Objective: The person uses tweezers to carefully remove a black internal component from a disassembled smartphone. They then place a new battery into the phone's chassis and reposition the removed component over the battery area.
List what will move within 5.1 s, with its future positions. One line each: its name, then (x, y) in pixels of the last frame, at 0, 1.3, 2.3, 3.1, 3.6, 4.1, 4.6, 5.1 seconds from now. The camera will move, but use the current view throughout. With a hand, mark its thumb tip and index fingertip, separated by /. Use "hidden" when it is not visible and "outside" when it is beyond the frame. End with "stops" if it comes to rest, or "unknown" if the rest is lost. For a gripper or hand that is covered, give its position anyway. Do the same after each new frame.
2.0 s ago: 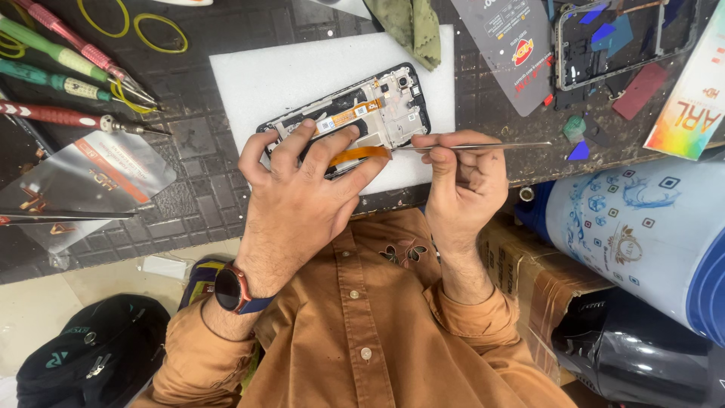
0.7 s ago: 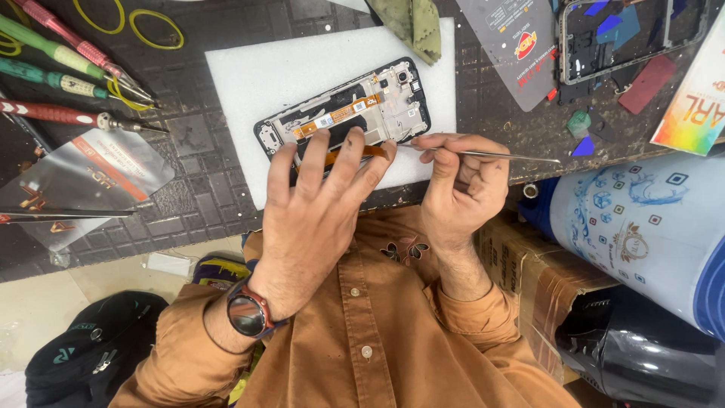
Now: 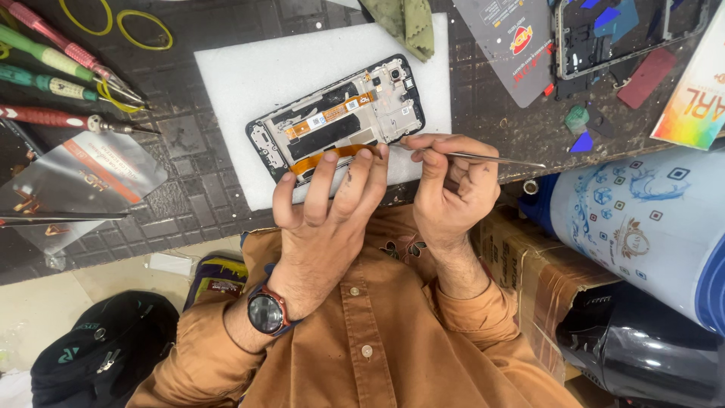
silver metal tweezers: (471, 156) (412, 190) (262, 178) (263, 166) (293, 181) (310, 196) (366, 257) (340, 301)
left hand: (350, 191)/(376, 155) (314, 209)/(333, 176) (238, 217)/(251, 186) (228, 205)/(241, 175) (259, 218)/(274, 187) (280, 234)/(296, 207) (297, 265)/(309, 244) (268, 289)/(275, 277)
right hand: (431, 149)/(445, 143) (379, 176)/(393, 172) (287, 224)/(267, 177) (285, 222)/(268, 171) (312, 232)/(301, 185) (327, 247)/(313, 201) (360, 269)/(359, 266) (325, 299)/(328, 281)

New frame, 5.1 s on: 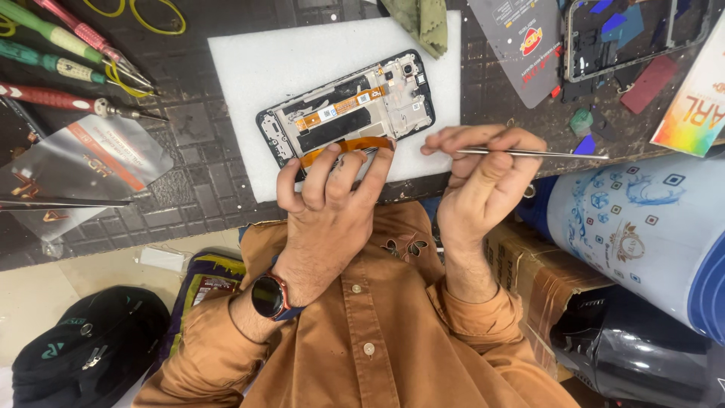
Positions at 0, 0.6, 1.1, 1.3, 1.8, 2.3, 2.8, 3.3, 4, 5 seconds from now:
silver metal tweezers: (527, 153) outside outside outside outside outside hidden hidden hidden hidden
hollow gray phone frame: (637, 32) (637, 32) (637, 32) (637, 32) (637, 32) (637, 32) (637, 32) (637, 32) outside outside
left hand: (364, 176)/(385, 148) (403, 243)/(439, 178) (451, 192)/(524, 98) (475, 210)/(547, 94) (584, 161)/(687, 20) unknown
right hand: (509, 144)/(495, 132) outside outside outside outside unknown

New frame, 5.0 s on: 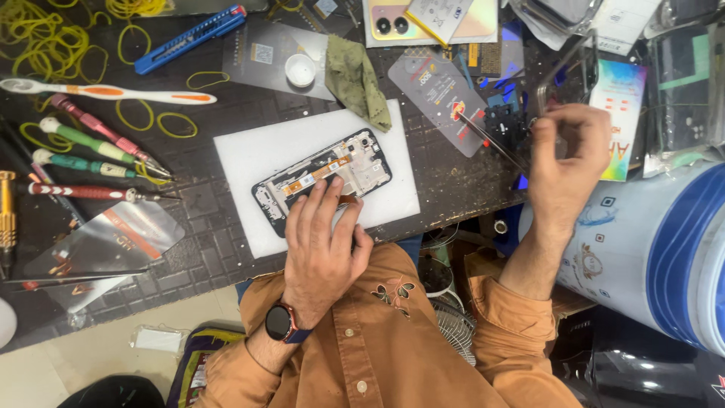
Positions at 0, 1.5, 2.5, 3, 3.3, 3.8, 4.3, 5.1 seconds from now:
silver metal tweezers: (489, 141) (491, 166) (360, 222) stops
black plastic motherboard cover: (509, 125) (509, 125) (509, 125) (470, 168) (451, 159) (431, 161) (398, 207) (320, 204)
hollow gray phone frame: (563, 85) (523, 115) (523, 115) (513, 107) (504, 95) stops
left hand: (355, 225)/(353, 200) (373, 239)/(368, 206) (346, 237)/(339, 206) (337, 250)/(328, 220) (336, 252)/(327, 223) (334, 264)/(324, 235) (320, 264)/(309, 234) (301, 260)/(290, 233)
right hand: (543, 121)/(550, 125) (498, 189)/(507, 183) (470, 174)/(498, 167) (447, 169)/(469, 169) (425, 175)/(460, 166) (407, 173)/(425, 170) (377, 221)/(384, 214) (315, 219)/(307, 190)

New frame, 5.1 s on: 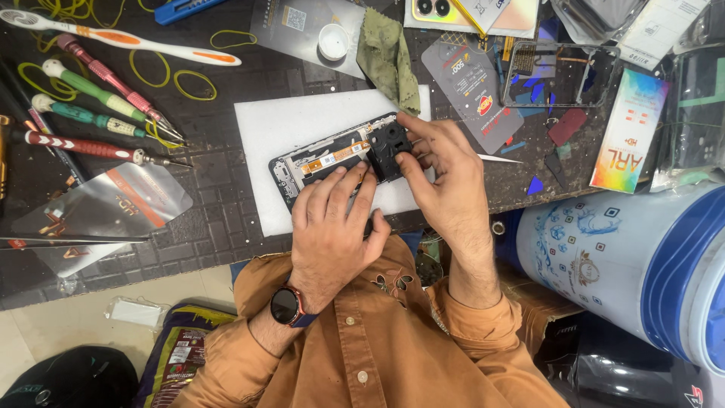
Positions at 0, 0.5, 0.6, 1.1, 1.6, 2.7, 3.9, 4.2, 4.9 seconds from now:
left hand: (375, 209)/(369, 171) (383, 199)/(378, 162) (383, 200)/(378, 163) (383, 207)/(379, 168) (376, 213)/(371, 175) (374, 217)/(367, 183) (370, 219)/(365, 189) (377, 223)/(369, 197) (372, 165)/(354, 140)
right hand: (401, 157)/(402, 115) (406, 143)/(412, 105) (405, 143)/(413, 104) (406, 150)/(412, 112) (396, 155)/(403, 123) (381, 171)/(396, 133) (383, 165)/(401, 137) (423, 173)/(431, 150) (505, 170)/(507, 170)

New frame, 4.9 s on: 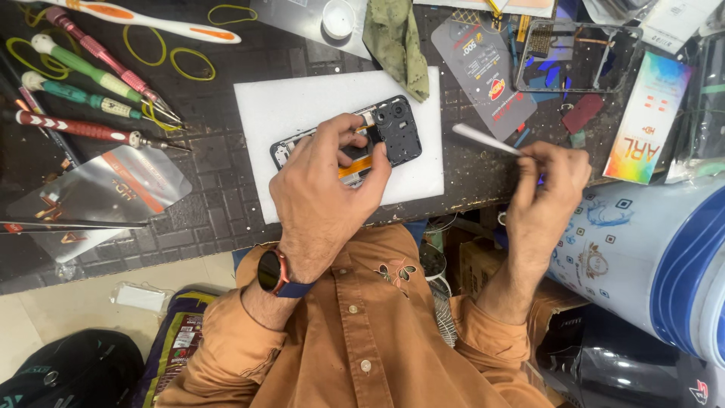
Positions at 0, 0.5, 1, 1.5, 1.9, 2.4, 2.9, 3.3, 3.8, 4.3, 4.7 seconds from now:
silver metal tweezers: (498, 145) (543, 136) (396, 96) (320, 85) (300, 82) (297, 75) (317, 102) (323, 101) (307, 94) (315, 95) (322, 99)
black plastic motherboard cover: (398, 129) (398, 129) (398, 129) (386, 120) (385, 119) (383, 119) (387, 121) (389, 123) (386, 122) (388, 123) (392, 127)
left hand: (378, 148)/(357, 119) (346, 125)/(324, 88) (310, 111)/(288, 79) (287, 104)/(265, 75) (280, 103)/(258, 74) (271, 102)/(249, 74) (277, 110)/(258, 85) (284, 114)/(262, 87) (282, 109)/(260, 83) (287, 111)/(264, 85) (292, 122)/(270, 96)
right hand: (527, 157)/(529, 158) (488, 150)/(516, 139) (392, 106)/(395, 99) (330, 86)/(330, 80) (316, 83)/(316, 79) (312, 77)/(315, 77) (328, 101)/(334, 95) (333, 100)/(337, 96) (319, 90)/(319, 87) (325, 91)/(329, 89) (328, 98)/(334, 94)

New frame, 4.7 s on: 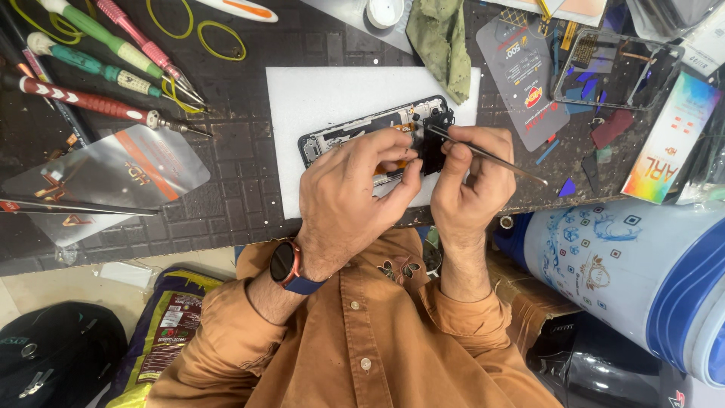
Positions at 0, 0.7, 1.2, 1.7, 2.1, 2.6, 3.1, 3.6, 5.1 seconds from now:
silver metal tweezers: (487, 155) (484, 159) (482, 182) (422, 133) (388, 126) (388, 127) (389, 125) (384, 131) (496, 196)
black plastic motherboard cover: (435, 138) (433, 138) (425, 160) (405, 172) (401, 175) (406, 179) (407, 180) (407, 181) (459, 209)
left hand: (415, 164)/(400, 136) (412, 160)/(399, 132) (401, 177)/(388, 153) (386, 199)/(372, 184) (381, 201)/(361, 194) (383, 202)/(365, 196) (386, 201)/(367, 196) (385, 202)/(367, 196) (433, 227)/(410, 223)
right hand: (457, 139)/(458, 132) (455, 135)/(453, 132) (467, 172)/(459, 164) (413, 140)/(420, 126) (395, 140)/(400, 119) (397, 142)/(397, 121) (396, 140)/(398, 120) (396, 143)/(396, 124) (476, 203)/(484, 189)

